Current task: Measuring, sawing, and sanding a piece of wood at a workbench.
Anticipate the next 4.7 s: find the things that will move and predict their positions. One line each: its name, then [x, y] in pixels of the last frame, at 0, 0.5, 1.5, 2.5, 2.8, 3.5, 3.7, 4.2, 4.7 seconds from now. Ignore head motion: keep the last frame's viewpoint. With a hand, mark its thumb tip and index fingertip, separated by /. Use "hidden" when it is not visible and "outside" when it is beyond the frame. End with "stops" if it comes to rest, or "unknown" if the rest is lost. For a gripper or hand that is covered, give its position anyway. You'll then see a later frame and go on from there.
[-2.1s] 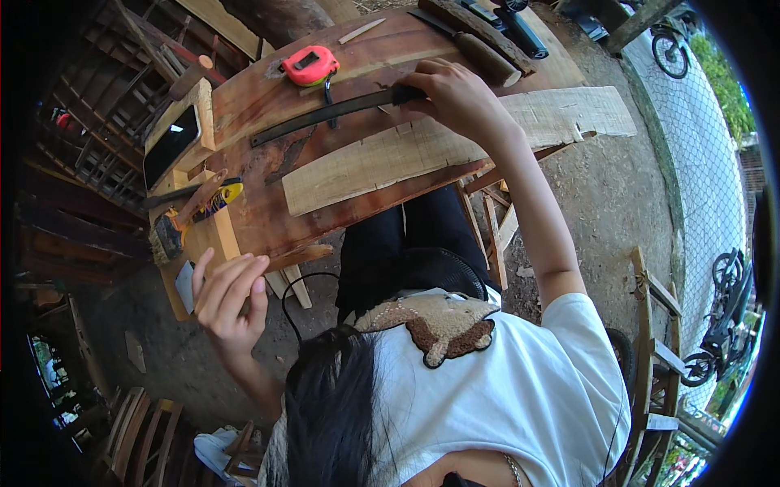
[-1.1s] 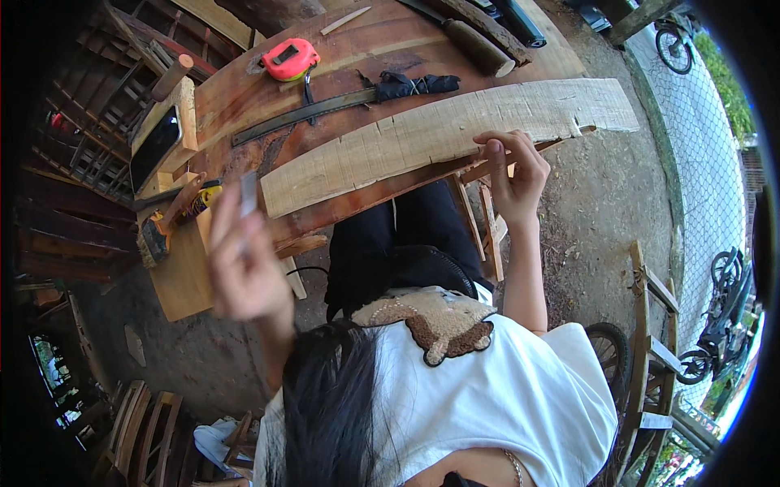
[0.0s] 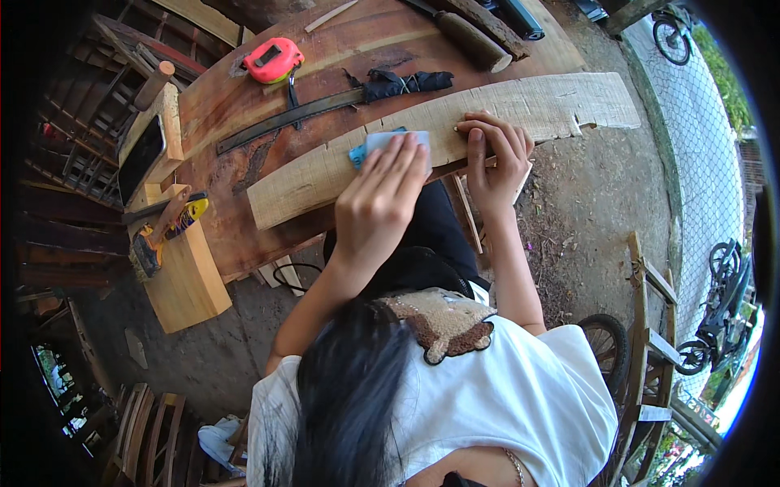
blue-backed folded sandpaper: [391, 149] [327, 167] [340, 166] [425, 136] [314, 171] [311, 185] [393, 162] [296, 182] [316, 172]
left hand: [412, 174]/[412, 148] [352, 190]/[355, 166] [369, 188]/[367, 168] [441, 164]/[441, 143] [337, 186]/[340, 172] [324, 198]/[328, 188] [408, 182]/[407, 168] [326, 195]/[322, 183] [336, 190]/[341, 175]
right hand: [472, 129]/[465, 128] [473, 130]/[467, 127] [473, 170]/[478, 154] [466, 166]/[472, 152] stops

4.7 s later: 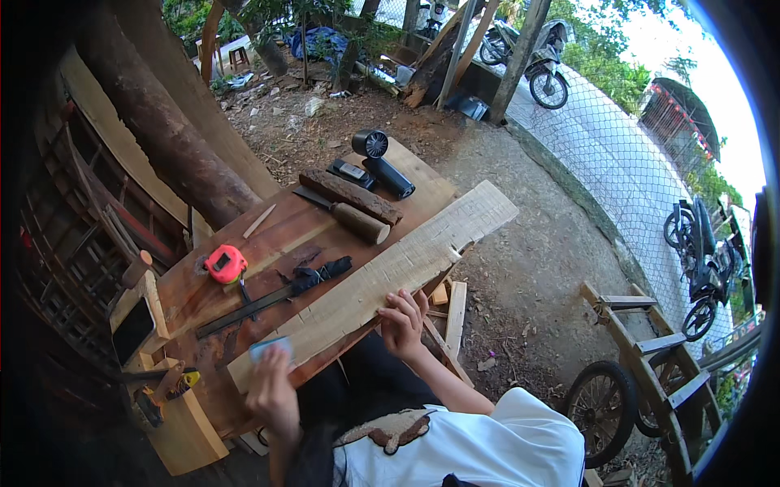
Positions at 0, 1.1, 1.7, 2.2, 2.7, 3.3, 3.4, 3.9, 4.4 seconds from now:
blue-backed folded sandpaper: [271, 351] [344, 310] [347, 311] [315, 332] [254, 358] [249, 368] [257, 362] [248, 368] [320, 333]
left hand: [289, 361]/[290, 350] [358, 330]/[355, 315] [364, 328]/[361, 313] [330, 345]/[330, 333] [275, 366]/[275, 354] [263, 378]/[263, 364] [275, 372]/[276, 358] [261, 376]/[263, 363] [332, 347]/[333, 336]

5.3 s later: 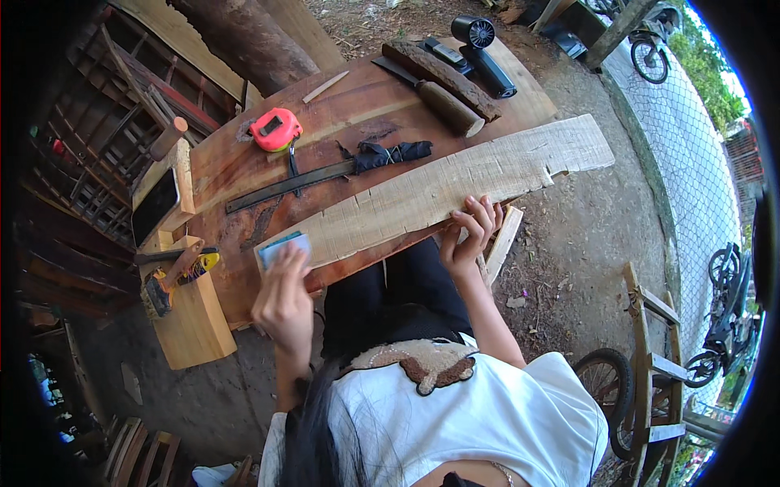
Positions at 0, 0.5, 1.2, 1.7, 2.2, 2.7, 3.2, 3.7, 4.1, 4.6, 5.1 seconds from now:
blue-backed folded sandpaper: [284, 250] [314, 231] [316, 229] [352, 206] [400, 186] [347, 207] [266, 246] [309, 229] [395, 197] [302, 235] [269, 259]
left hand: [297, 263]/[306, 248] [326, 248]/[333, 233] [334, 244]/[336, 231] [361, 229]/[366, 215] [417, 202]/[415, 192] [358, 226]/[367, 212] [280, 258]/[289, 238] [319, 248]/[328, 230] [410, 217]/[411, 203] [314, 253]/[323, 235] [278, 269]/[282, 253]

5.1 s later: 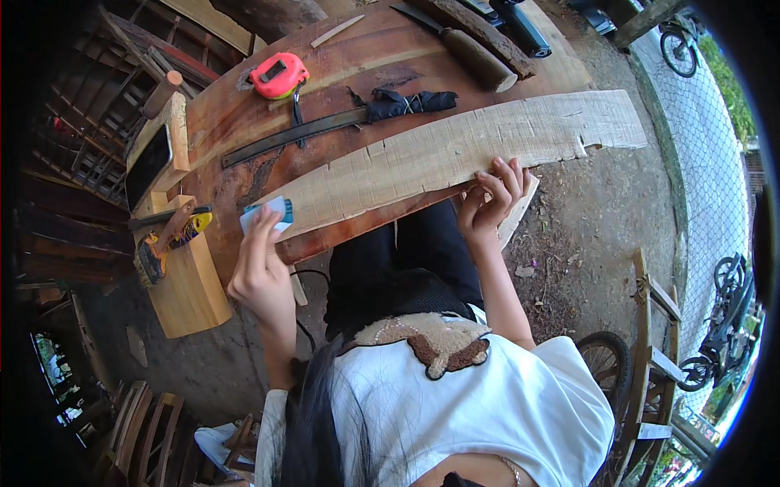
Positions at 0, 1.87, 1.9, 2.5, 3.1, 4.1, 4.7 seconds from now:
blue-backed folded sandpaper: [267, 215] [268, 218] [263, 221] [302, 200] [365, 169] [383, 154] [296, 177]
left hand: [278, 227]/[282, 209] [274, 231]/[278, 219] [273, 231]/[279, 218] [314, 217]/[318, 205] [368, 192]/[379, 177] [397, 175]/[402, 161] [309, 194]/[318, 175]

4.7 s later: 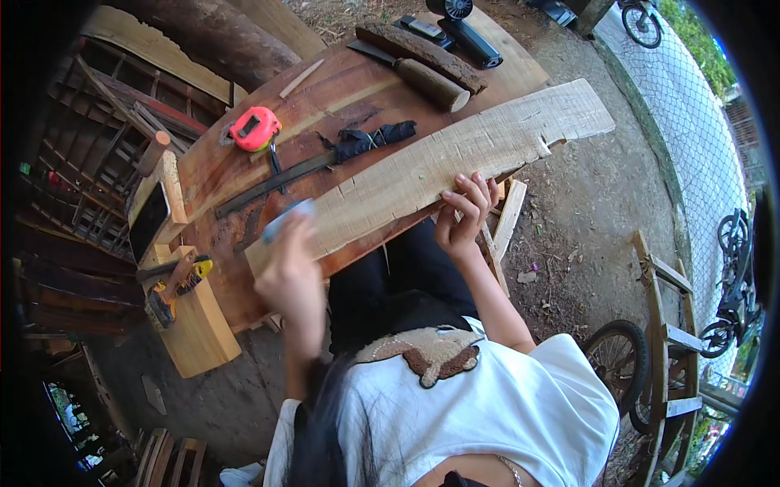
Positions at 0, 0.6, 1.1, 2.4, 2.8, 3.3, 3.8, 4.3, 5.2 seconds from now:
blue-backed folded sandpaper: [288, 220] [277, 240] [271, 256] [264, 257] [360, 206] [390, 171] [322, 207] [259, 247] [398, 190]
left hand: [300, 234]/[306, 217] [289, 255]/[298, 233] [282, 267]/[286, 249] [275, 267]/[280, 248] [369, 228]/[372, 209] [405, 188]/[405, 176] [333, 223]/[342, 205] [264, 262]/[271, 237] [407, 212]/[414, 197]

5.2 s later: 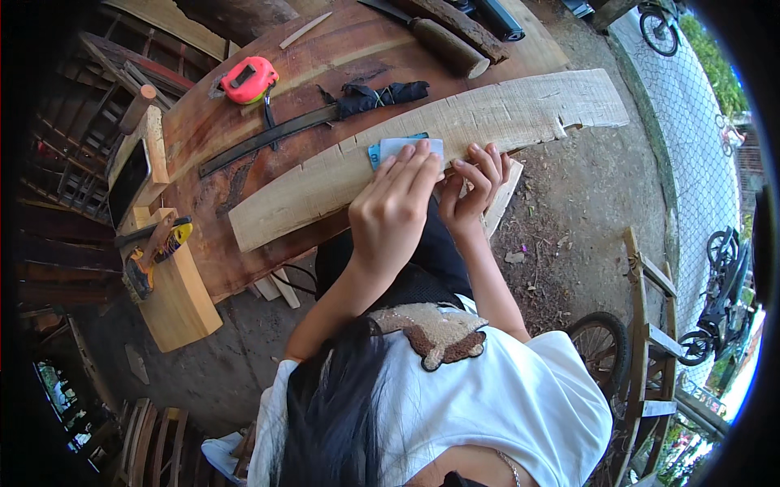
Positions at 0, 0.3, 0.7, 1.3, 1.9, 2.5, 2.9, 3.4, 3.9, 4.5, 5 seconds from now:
blue-backed folded sandpaper: [407, 152] [275, 211] [347, 193] [495, 207] [582, 170] [471, 166] [457, 161] [475, 157] [455, 159] [497, 126] [507, 111]
left hand: [414, 176]/[424, 161] [282, 228]/[292, 209] [346, 216]/[342, 186] [471, 237]/[481, 195] [456, 170]/[410, 102] [452, 177]/[411, 114] [436, 181]/[412, 113] [443, 176]/[413, 114] [443, 179]/[412, 115] [442, 176]/[412, 113] [444, 174]/[409, 106]
right hand: [458, 173]/[457, 162] [460, 175]/[459, 164] [478, 208]/[464, 179] [523, 202]/[489, 178] [591, 178]/[586, 154] [477, 172]/[469, 152] [462, 180]/[444, 155] [484, 163]/[465, 151] [465, 168]/[446, 155] [506, 145]/[481, 123] [504, 134]/[487, 112]

